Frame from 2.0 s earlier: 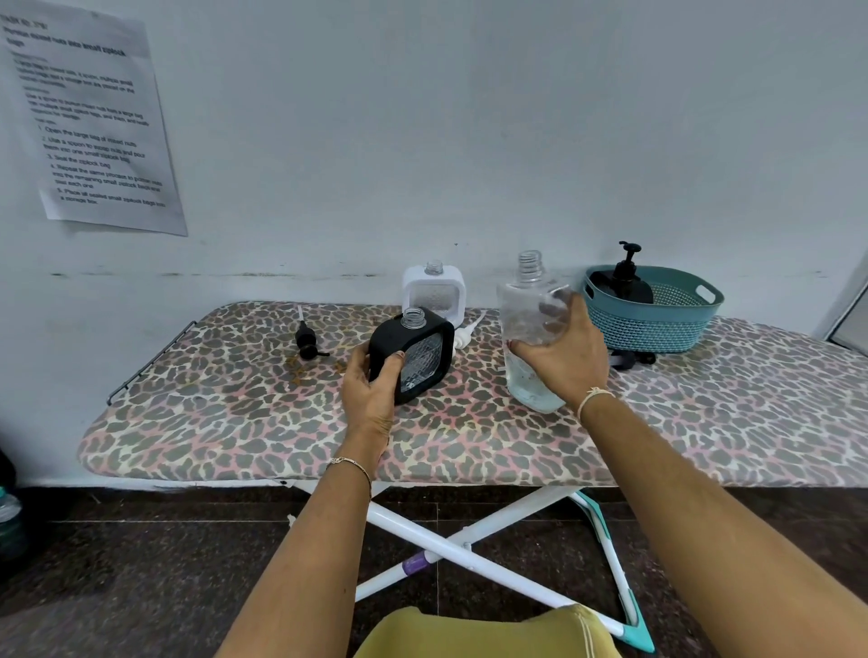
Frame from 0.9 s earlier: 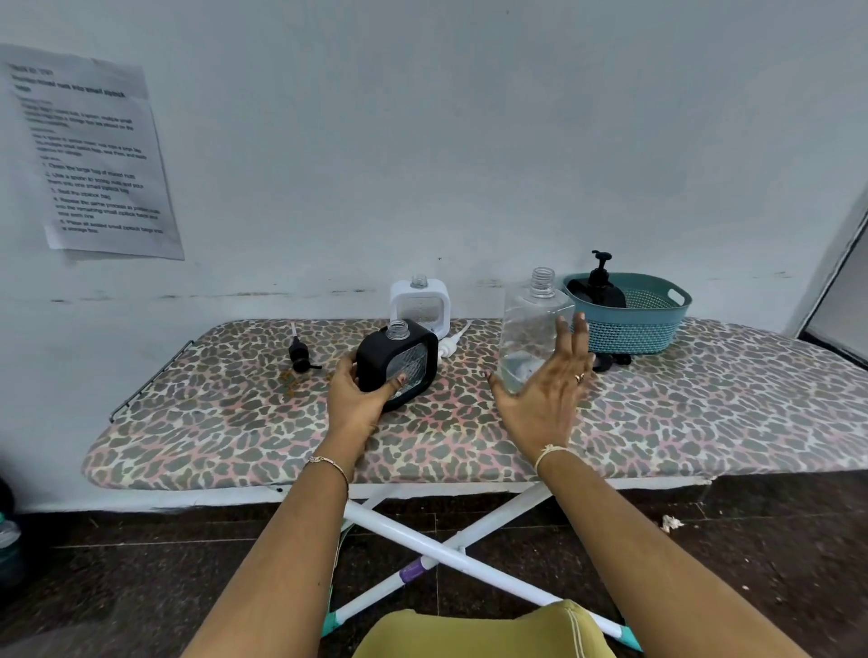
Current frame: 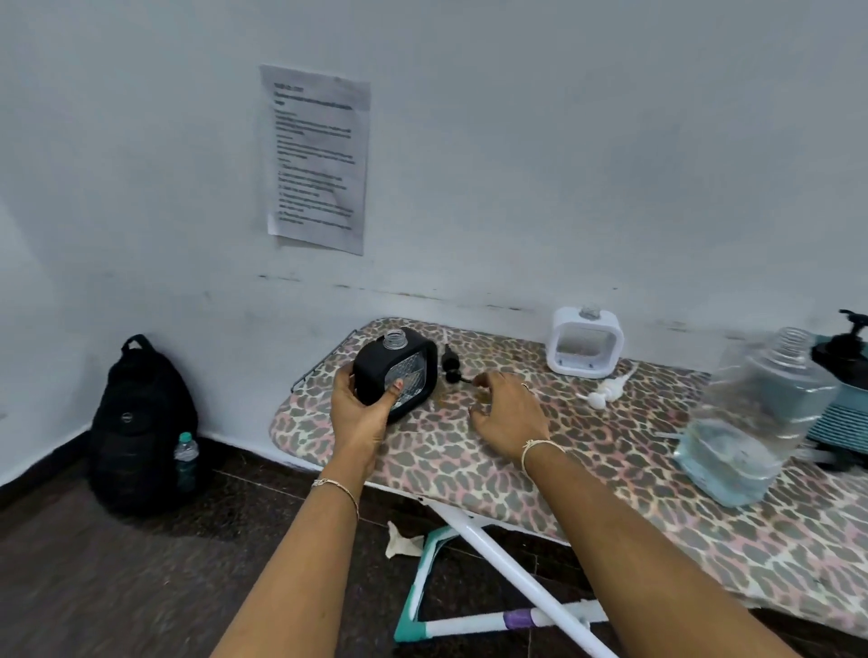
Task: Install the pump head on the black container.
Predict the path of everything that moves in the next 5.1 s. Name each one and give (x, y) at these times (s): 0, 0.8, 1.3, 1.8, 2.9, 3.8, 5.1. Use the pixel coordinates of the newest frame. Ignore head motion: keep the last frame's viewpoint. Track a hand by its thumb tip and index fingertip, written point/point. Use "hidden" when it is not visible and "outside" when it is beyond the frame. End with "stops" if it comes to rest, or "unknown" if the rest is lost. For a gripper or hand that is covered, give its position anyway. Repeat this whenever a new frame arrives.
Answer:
black square dispenser container: (397, 374) (405, 361) (499, 384) (574, 413) stops
black pump head: (452, 365) (475, 357) (582, 311) (682, 283) (598, 357) (595, 365) (590, 364)
left hand: (404, 384)/(366, 362) (410, 371)/(376, 348) (500, 395)/(467, 362) (573, 426)/(539, 381) (577, 439)/(540, 385) stops
right hand: (468, 409)/(478, 380) (472, 367)/(479, 350) (596, 285)/(595, 271) (713, 255)/(710, 241) (585, 374)/(584, 335) (597, 371)/(602, 356) (583, 372)/(594, 346)

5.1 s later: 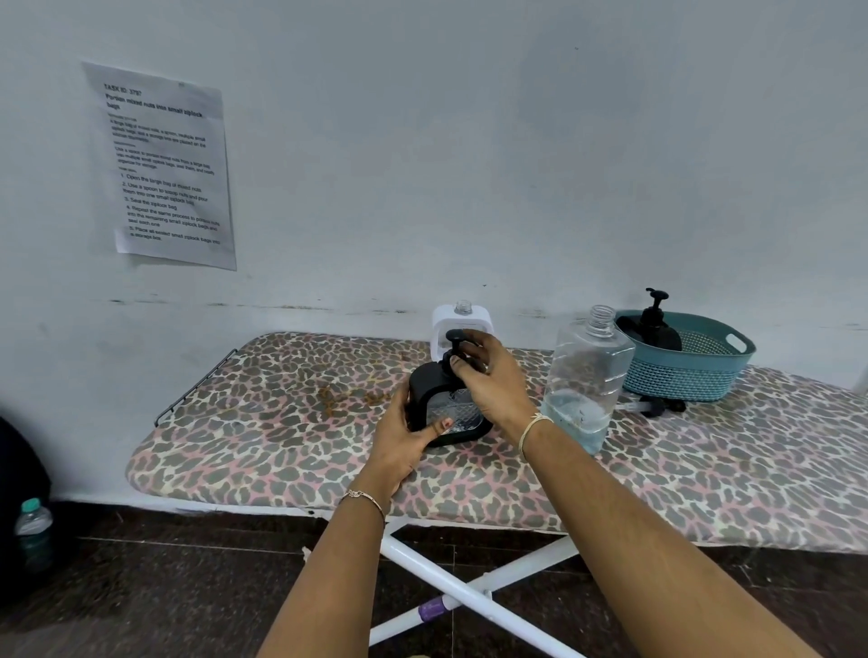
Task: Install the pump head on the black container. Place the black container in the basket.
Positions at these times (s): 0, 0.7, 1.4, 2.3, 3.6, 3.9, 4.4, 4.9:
black square dispenser container: (448, 404) (448, 406) (442, 403) (629, 434) (699, 317) (683, 321) (682, 340) (683, 339)
black pump head: (454, 354) (456, 351) (457, 349) (632, 356) (715, 277) (690, 291) (683, 313) (684, 310)
left hand: (453, 422)/(416, 376) (451, 423)/(416, 378) (458, 419)/(423, 380) (613, 461)/(584, 397) (669, 376)/(628, 339) (666, 371)/(638, 333) (660, 380)/(638, 332) (661, 380)/(641, 332)
right hand: (448, 362)/(458, 337) (442, 360)/(449, 343) (449, 355)/(457, 342) (641, 433)/(647, 391) (700, 308)/(730, 311) (672, 320)/(710, 321) (673, 332)/(699, 336) (680, 330)/(693, 341)

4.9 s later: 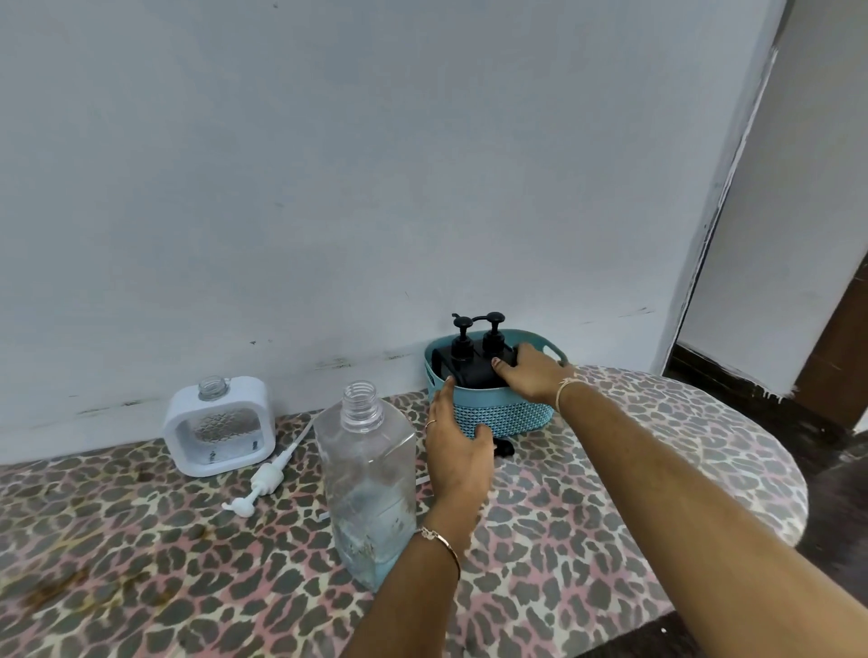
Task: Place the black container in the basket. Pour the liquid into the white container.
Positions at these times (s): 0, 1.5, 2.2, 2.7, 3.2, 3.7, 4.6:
large clear plastic bottle: (368, 488) (368, 488) (368, 488) (368, 488) (368, 488) (368, 488) (332, 470)
white square dispenser container: (220, 426) (220, 426) (222, 419) (168, 441) (157, 553) (186, 546) (192, 536)
left hand: (481, 427)/(451, 372) (174, 605)/(180, 573) (222, 440)/(180, 406) (180, 456)/(123, 431) (180, 572)/(116, 533) (212, 569)/(139, 538) (219, 572)/(139, 536)
right hand: (493, 358)/(510, 364) (210, 614)/(298, 507) (236, 435)/(272, 387) (202, 413)/(220, 375) (208, 548)/(209, 504) (302, 524)/(446, 431) (336, 503)/(303, 419)

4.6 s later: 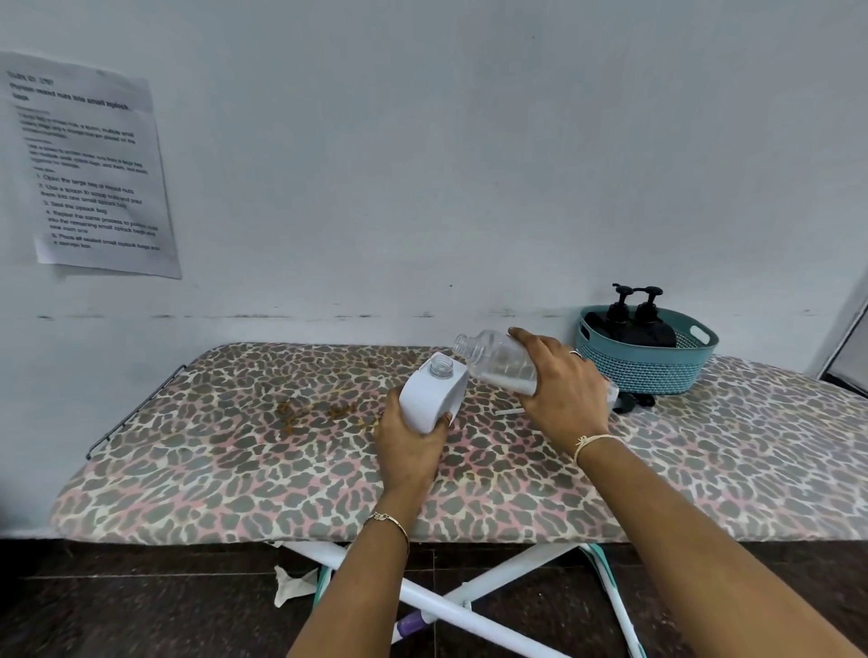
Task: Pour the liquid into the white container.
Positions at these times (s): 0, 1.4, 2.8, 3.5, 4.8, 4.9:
large clear plastic bottle: (529, 369) (540, 354) (537, 349) (537, 346) (527, 342) (526, 342)
right hand: (527, 394)/(516, 330) (536, 371)/(501, 312) (546, 360)/(500, 311) (546, 360)/(498, 311) (534, 347)/(489, 306) (534, 347)/(490, 308)

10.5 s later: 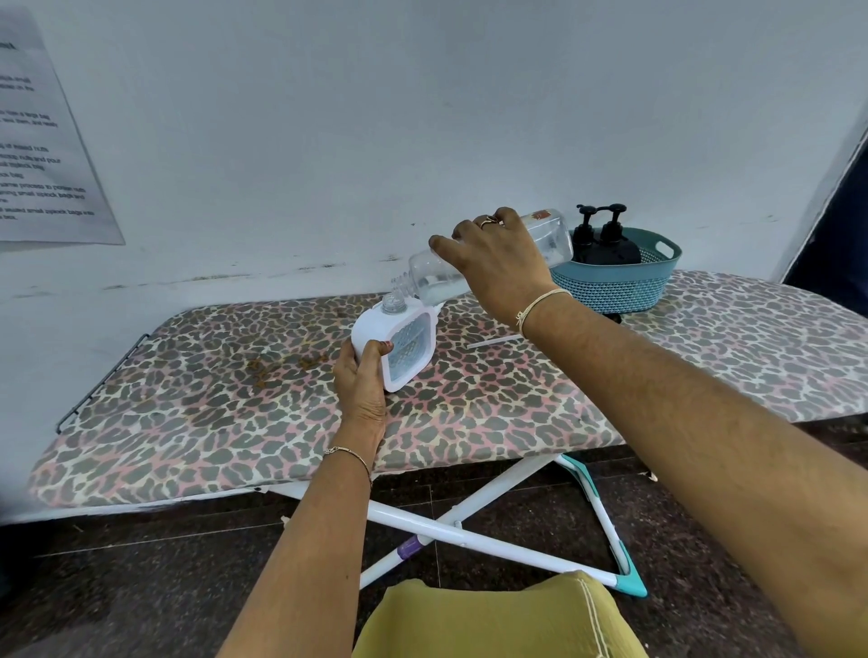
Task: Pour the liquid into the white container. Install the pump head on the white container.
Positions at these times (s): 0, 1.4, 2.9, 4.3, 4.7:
large clear plastic bottle: (483, 259) (496, 302) (539, 307) (533, 285) (533, 285)
white square dispenser container: (395, 342) (396, 340) (393, 342) (355, 334) (355, 334)
white pump head: hidden hidden hidden (411, 311) (409, 185)
left hand: (390, 342)/(381, 325) (390, 343)/(377, 326) (403, 363)/(363, 337) (366, 356)/(330, 329) (367, 358)/(329, 331)
right hand: (486, 265)/(442, 235) (494, 319)/(489, 263) (515, 347)/(598, 308) (437, 317)/(413, 296) (398, 182)/(412, 180)

